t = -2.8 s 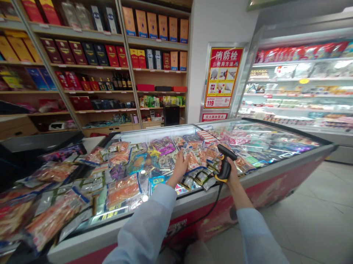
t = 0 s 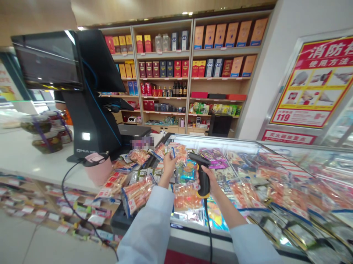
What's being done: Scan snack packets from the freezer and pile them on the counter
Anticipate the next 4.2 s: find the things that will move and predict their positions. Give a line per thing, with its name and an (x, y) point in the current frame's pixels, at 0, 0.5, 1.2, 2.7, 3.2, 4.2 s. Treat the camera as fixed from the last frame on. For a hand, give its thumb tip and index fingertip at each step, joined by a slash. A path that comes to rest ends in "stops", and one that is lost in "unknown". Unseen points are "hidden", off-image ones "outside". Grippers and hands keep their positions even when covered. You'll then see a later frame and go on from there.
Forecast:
black and yellow barcode scanner: (202, 172) (204, 172) (203, 173) outside outside outside
orange snack packet with blue edge: (178, 153) (179, 152) (179, 152) (254, 180) (257, 182) hidden
left hand: (179, 156)/(174, 153) (178, 153)/(172, 147) (177, 154)/(172, 148) (251, 180)/(244, 166) (267, 193)/(262, 183) (248, 161)/(241, 150)
right hand: (201, 166)/(199, 172) (203, 165)/(199, 169) (203, 167)/(198, 170) outside outside outside

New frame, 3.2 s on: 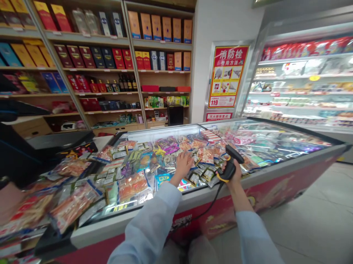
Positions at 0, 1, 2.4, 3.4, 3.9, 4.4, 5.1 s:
black and yellow barcode scanner: (231, 164) (225, 155) (146, 164) (143, 166) (149, 160) (185, 161) (232, 162)
green and white snack packet: hidden hidden (114, 166) (109, 160) (105, 159) (158, 146) (191, 158)
left hand: (193, 159)/(192, 153) (172, 141)/(170, 134) (119, 167)/(116, 168) (104, 153)/(104, 155) (99, 154)/(102, 152) (149, 143)/(152, 139) (189, 157)/(188, 152)
right hand: (235, 160)/(228, 159) (227, 154)/(220, 152) (142, 160)/(143, 164) (137, 167)/(140, 169) (147, 156)/(148, 160) unknown

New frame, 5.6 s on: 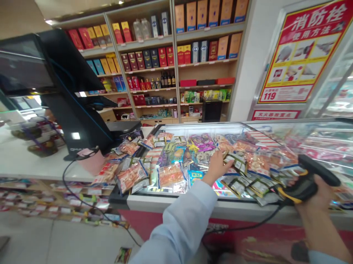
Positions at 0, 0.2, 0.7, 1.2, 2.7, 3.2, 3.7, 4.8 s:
black and yellow barcode scanner: (308, 182) (310, 183) (272, 157) (183, 144) (172, 156) (174, 154) (222, 147) (295, 182)
green and white snack packet: hidden hidden hidden (127, 148) (136, 139) (138, 136) (155, 131) (235, 157)
left hand: (233, 161)/(228, 150) (233, 161)/(228, 151) (187, 130)/(181, 120) (126, 151)/(124, 150) (144, 141)/(142, 141) (143, 141)/(143, 141) (150, 125)/(150, 126) (237, 156)/(229, 148)
right hand: (315, 174)/(304, 174) (314, 174)/(304, 174) (276, 153)/(262, 150) (182, 140)/(179, 142) (170, 151)/(169, 155) (173, 149)/(171, 153) (224, 140)/(216, 142) (301, 175)/(285, 172)

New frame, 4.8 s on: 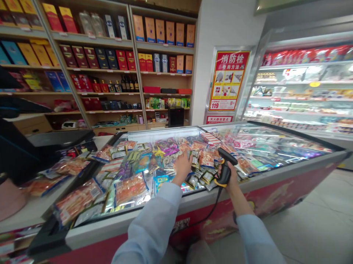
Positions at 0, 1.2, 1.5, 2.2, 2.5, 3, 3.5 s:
black and yellow barcode scanner: (226, 167) (170, 152) (142, 162) (141, 165) (139, 165) (139, 165) (163, 157)
green and white snack packet: hidden hidden (104, 173) (114, 155) (113, 154) (114, 154) (97, 142)
left hand: (192, 155)/(187, 149) (101, 156)/(105, 146) (104, 179)/(98, 176) (114, 160)/(110, 156) (114, 159)/(110, 156) (114, 159)/(110, 156) (107, 145)/(104, 142)
right hand: (227, 162)/(220, 162) (171, 147)/(167, 149) (141, 156)/(139, 160) (138, 159)/(138, 165) (136, 160)/(136, 165) (136, 161)/(136, 166) (163, 152)/(161, 156)

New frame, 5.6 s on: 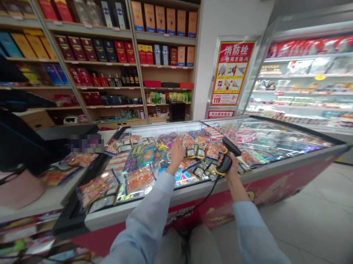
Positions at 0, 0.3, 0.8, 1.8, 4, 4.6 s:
black and yellow barcode scanner: (228, 155) (208, 153) (151, 169) (151, 173) (211, 151) (159, 145)
large orange snack packet with blue edge: (99, 188) (99, 188) (99, 188) (121, 160) hidden hidden
left hand: (180, 139)/(183, 137) (138, 130)/(147, 129) (94, 169)/(95, 166) (126, 160)/(121, 162) (172, 132)/(173, 136) (112, 146)/(113, 140)
right hand: (230, 152)/(224, 152) (210, 149)/(204, 149) (149, 165)/(150, 169) (149, 167)/(149, 172) (212, 147)/(208, 148) (159, 141)/(157, 144)

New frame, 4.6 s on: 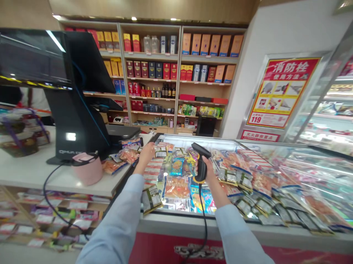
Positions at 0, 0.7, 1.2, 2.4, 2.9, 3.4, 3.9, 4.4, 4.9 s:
black and yellow barcode scanner: (201, 161) (194, 168) (194, 166) (271, 166) (285, 188) (265, 175) (246, 163) (187, 167) (188, 168)
green and white snack packet: (160, 152) (160, 152) (169, 144) (235, 153) (248, 168) stops
left hand: (154, 150)/(155, 145) (158, 156)/(157, 148) (168, 150)/(163, 145) (237, 151)/(226, 143) (243, 162)/(238, 158) (242, 155)/(231, 152) (167, 132)/(163, 132) (152, 158)/(145, 150) (154, 156)/(147, 151)
right hand: (203, 157)/(198, 159) (194, 161)/(190, 165) (194, 161)/(191, 166) (272, 160)/(258, 159) (289, 182)/(280, 183) unknown

